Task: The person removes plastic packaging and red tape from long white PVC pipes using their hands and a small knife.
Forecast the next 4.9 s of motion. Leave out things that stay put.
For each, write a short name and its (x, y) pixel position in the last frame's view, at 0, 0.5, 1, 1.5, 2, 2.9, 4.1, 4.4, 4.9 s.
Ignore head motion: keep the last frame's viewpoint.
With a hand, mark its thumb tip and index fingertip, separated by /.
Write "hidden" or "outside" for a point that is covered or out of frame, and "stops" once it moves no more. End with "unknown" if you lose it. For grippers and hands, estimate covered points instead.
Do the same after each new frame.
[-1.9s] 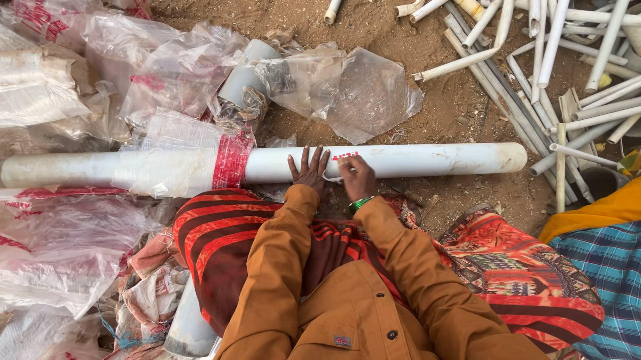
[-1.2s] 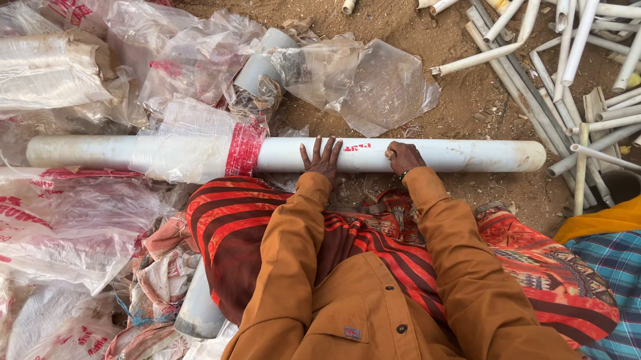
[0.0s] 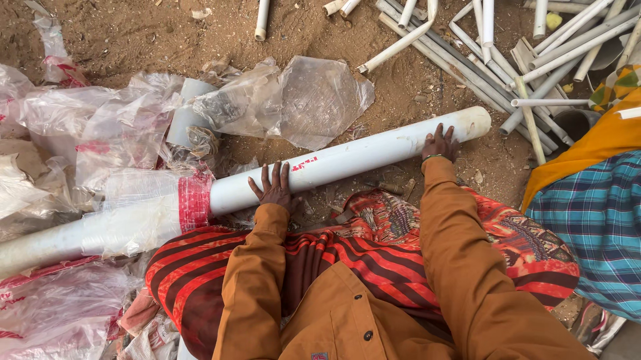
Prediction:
long white PVC pipe: (245, 190) (246, 190) (242, 191) (243, 191) (244, 191) (289, 168) (319, 155) (323, 153) (323, 151)
left hand: (301, 200)/(284, 162) (301, 200)/(284, 162) (301, 200)/(282, 163) (301, 203)/(284, 165) (305, 191)/(285, 162) (375, 171)/(369, 141) (378, 166)/(374, 131) stops
right hand: (418, 133)/(433, 123) (403, 138)/(407, 135) (345, 148)/(348, 143) (358, 155)/(356, 152) (443, 135)/(447, 131) (404, 132)/(406, 133) (404, 131)/(404, 127) (419, 156)/(423, 156) (410, 134)/(410, 132)

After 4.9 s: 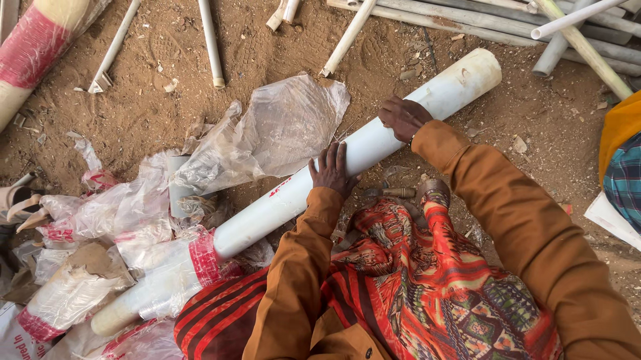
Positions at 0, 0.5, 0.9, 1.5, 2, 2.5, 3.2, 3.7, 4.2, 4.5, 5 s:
long white PVC pipe: (296, 190) (302, 190) (302, 188) (302, 184) (297, 187) (297, 191) (277, 191) (294, 189) (289, 184) (288, 183) (301, 190)
strip of clear tape: hidden hidden hidden hidden hidden hidden hidden hidden (409, 146) (428, 139) (468, 116)
left hand: (361, 179)/(342, 144) (385, 129)/(379, 123) (381, 120)/(375, 118) (385, 122)/(380, 120) (377, 107)/(378, 114) (386, 169)/(369, 122) (367, 155)/(360, 114) (343, 171)/(365, 154) (311, 201)/(331, 180) (311, 199)/(324, 174) (308, 206)/(304, 174)
right hand: (392, 125)/(390, 124) (399, 139)/(395, 113) (397, 132)/(395, 113) (395, 129)/(392, 108) (390, 126)/(389, 121) (411, 127)/(411, 124) (427, 158)/(429, 154) (388, 120)/(391, 117) (429, 157)/(425, 154) (429, 139)/(429, 142) (451, 150)/(463, 149)

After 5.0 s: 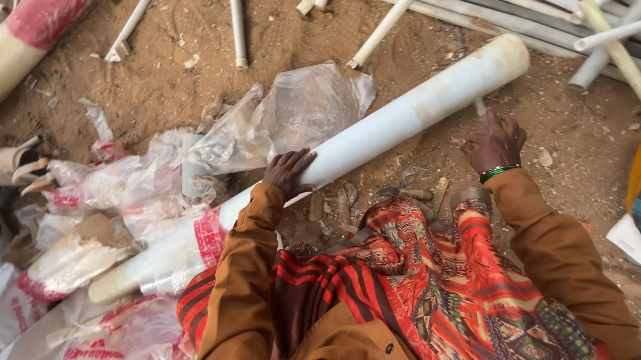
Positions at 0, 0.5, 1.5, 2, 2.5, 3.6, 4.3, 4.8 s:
long white PVC pipe: (306, 172) (282, 196) (272, 196) (270, 199) (267, 212) (261, 213) (262, 200) (262, 205)
left hand: (311, 189)/(310, 156) (305, 196)/(295, 180) (292, 189)/(285, 192) (290, 196)/(284, 197) (281, 207)/(267, 197) (292, 199)/(280, 197) (290, 208)/(291, 212) (277, 207)/(283, 208)
right hand: (459, 141)/(472, 140) (340, 180)/(329, 144) (312, 196)/(293, 165) (309, 194)/(290, 166) (288, 196)/(281, 190) (302, 199)/(287, 170) (294, 187)/(277, 168) (303, 200)/(272, 192)

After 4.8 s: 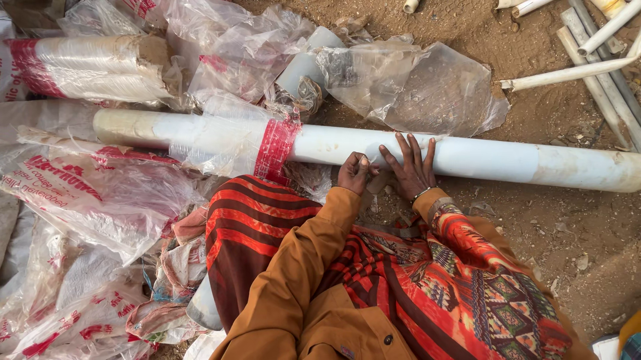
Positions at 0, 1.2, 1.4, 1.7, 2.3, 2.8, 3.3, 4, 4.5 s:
long white PVC pipe: (356, 147) (360, 143) (360, 140) (361, 136) (359, 135) (360, 136) (364, 126) (372, 123) (376, 122)
left hand: (366, 159)/(368, 163) (373, 167)/(372, 157) (361, 169)/(358, 164) (354, 168)/(351, 175) (364, 167)/(373, 148) (362, 160)/(374, 144) (365, 150)/(382, 130) (383, 135)/(393, 121) (382, 132)/(395, 118)
right hand: (393, 171)/(383, 145) (398, 172)/(386, 128) (397, 172)/(388, 126) (401, 163)/(389, 120) (400, 159)/(393, 118) (401, 154)/(394, 116) (403, 140)/(405, 110) (414, 108)/(415, 104) (416, 107)/(418, 104)

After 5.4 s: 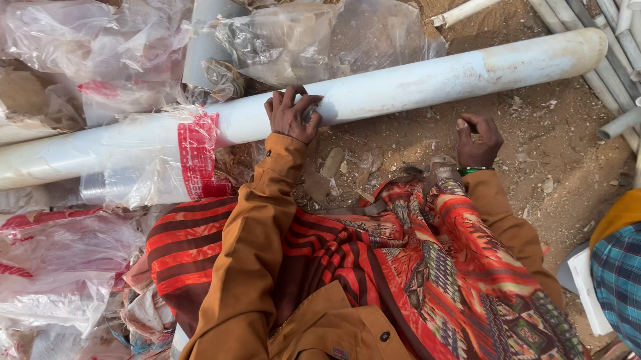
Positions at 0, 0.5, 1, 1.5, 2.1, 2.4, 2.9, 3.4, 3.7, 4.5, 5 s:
long white PVC pipe: (306, 107) (306, 107) (281, 118) (271, 112) (267, 104) (269, 104) (282, 105) (279, 107) (273, 106) stops
small knife: hidden (429, 181) (424, 102) (349, 100) (325, 96) (318, 101) (379, 57) (315, 92) (284, 88) (319, 100) (318, 95)
left hand: (316, 115)/(318, 99) (314, 126)/(313, 108) (290, 127)/(290, 116) (256, 129)/(258, 103) (284, 109)/(281, 102) (279, 114)/(284, 103) (362, 130)/(364, 118) (269, 120)/(270, 129) (279, 126)/(276, 117) (287, 109)/(274, 88) (239, 130)/(210, 92)
right hand: (455, 120)/(459, 116) (439, 184)/(444, 177) (429, 109)/(440, 114) (341, 106)/(333, 123) (336, 98)/(325, 117) (334, 99)/(325, 120) (360, 62)/(377, 74) (318, 102)/(325, 96) (278, 100)/(286, 102) (329, 97)/(338, 102) (326, 98)/(331, 89)

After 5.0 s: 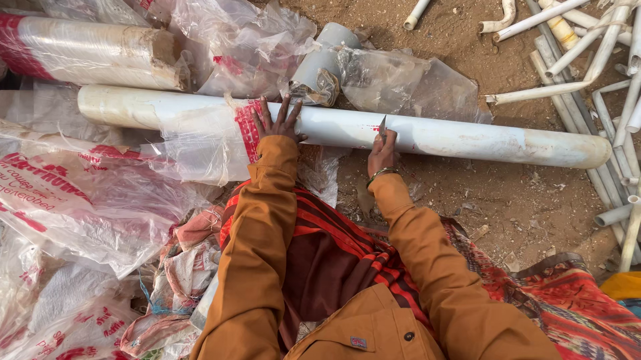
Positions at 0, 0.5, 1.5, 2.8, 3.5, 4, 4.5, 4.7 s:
long white PVC pipe: (340, 128) (335, 127) (331, 128) (345, 127) (354, 127) (364, 126) (358, 126) (357, 124)
small knife: (382, 132) (356, 132) (364, 127) (405, 129) (383, 133) (357, 129) (432, 130) (352, 131)
right hand: (389, 136)/(393, 131) (377, 134)/(376, 125) (365, 130)/(366, 122) (390, 128)/(390, 118) (386, 143)/(388, 130) (383, 137)/(388, 121) (412, 140)/(418, 125) (380, 137)/(386, 122)

